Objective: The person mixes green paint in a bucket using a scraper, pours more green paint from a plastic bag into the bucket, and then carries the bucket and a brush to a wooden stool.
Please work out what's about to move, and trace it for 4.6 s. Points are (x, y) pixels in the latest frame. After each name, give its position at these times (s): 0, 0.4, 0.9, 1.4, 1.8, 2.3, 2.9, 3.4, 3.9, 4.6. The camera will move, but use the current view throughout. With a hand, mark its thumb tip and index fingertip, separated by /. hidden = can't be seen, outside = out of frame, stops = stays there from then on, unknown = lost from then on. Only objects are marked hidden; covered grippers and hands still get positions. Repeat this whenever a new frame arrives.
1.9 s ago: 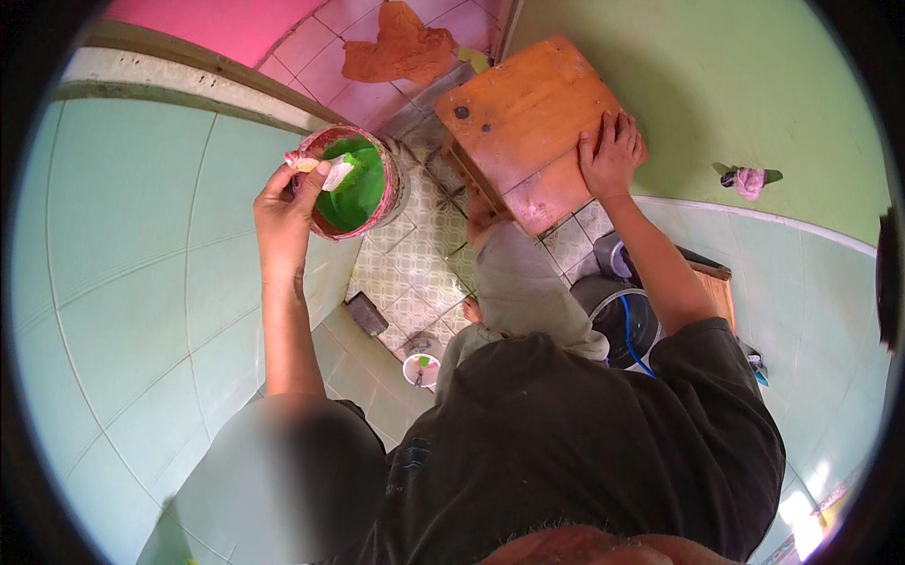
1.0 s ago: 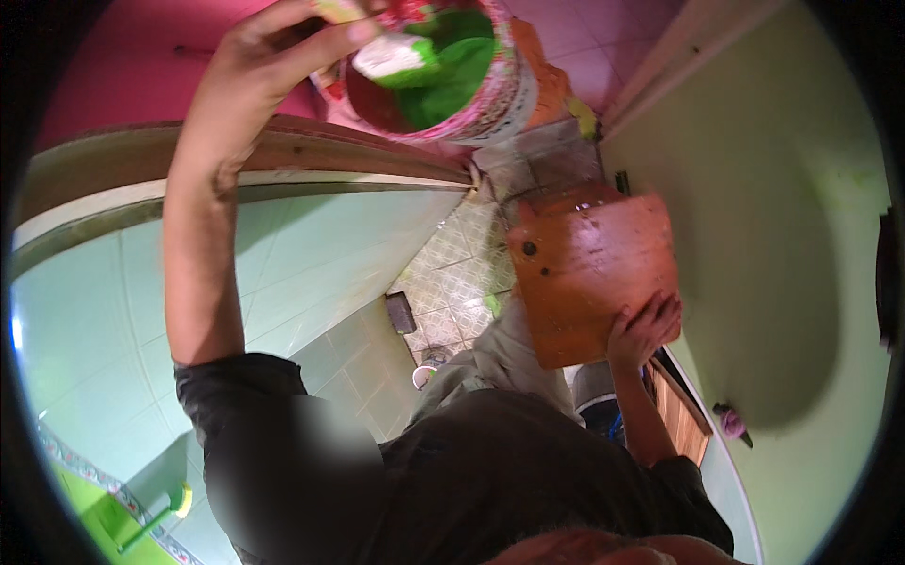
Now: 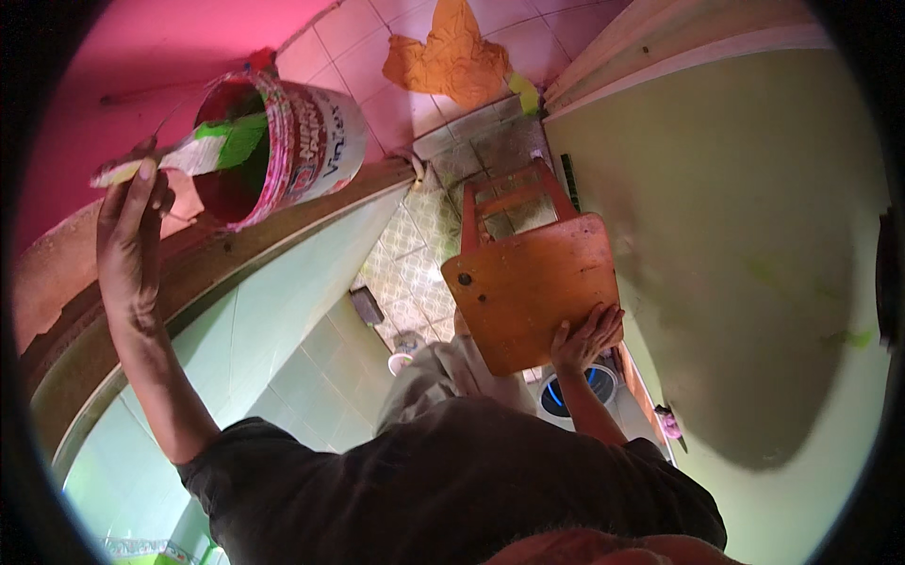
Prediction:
paint bucket with pink-stained rim: (276, 148) (268, 145) (260, 161) (261, 164) (253, 157) (258, 150) (259, 148) (258, 150) (257, 143) (258, 139)
paintbrush with green-coated bristles: (191, 154) (201, 144) (199, 158) (193, 161) (197, 165) (208, 167) (207, 182) (207, 181) (206, 178) (214, 160)
left hand: (144, 168)/(154, 162) (159, 155)/(169, 147) (162, 159)/(173, 145) (160, 168)/(169, 154) (161, 169)/(170, 170) (174, 178)/(179, 163) (175, 205)/(176, 191) (176, 204)/(177, 191) (178, 208)/(180, 193) (183, 197)/(188, 183)
right hand: (568, 320)/(604, 303) (567, 316)/(603, 300) (568, 314)/(604, 300) (565, 318)/(602, 303) (566, 322)/(601, 304) (589, 312)/(627, 292) (562, 315)/(602, 295) (563, 329)/(602, 294) (563, 327)/(601, 291) (561, 323)/(597, 289)

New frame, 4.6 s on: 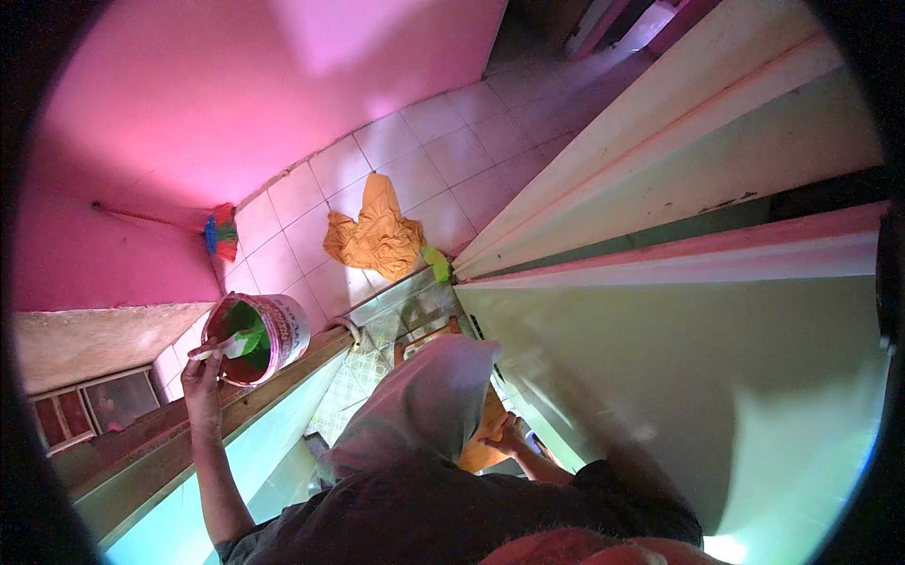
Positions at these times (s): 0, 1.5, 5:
paint bucket with pink-stained rim: (257, 336) (258, 332) (403, 111)
left hand: (212, 364)/(213, 355) (238, 313)/(244, 307) (517, 57)/(506, 58)
right hand: (477, 447)/(503, 417) (570, 499)/(591, 452) unknown

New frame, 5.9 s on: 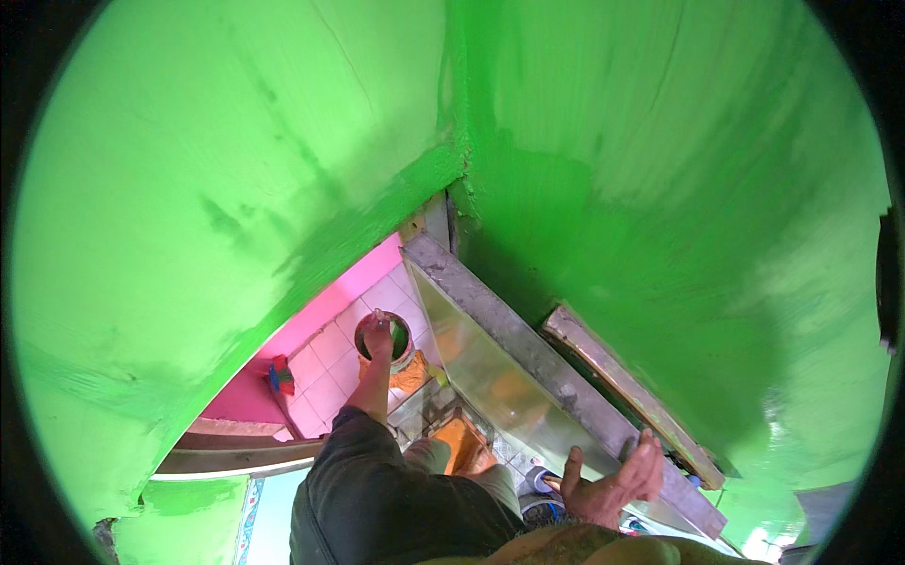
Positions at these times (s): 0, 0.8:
paint bucket with pink-stained rim: (383, 339) (396, 388)
paintbrush with green-coated bristles: (380, 321) (386, 376)
left hand: (395, 315)/(390, 313) (383, 367)/(384, 364)
right hand: (584, 448)/(647, 439) (562, 494)/(582, 474)

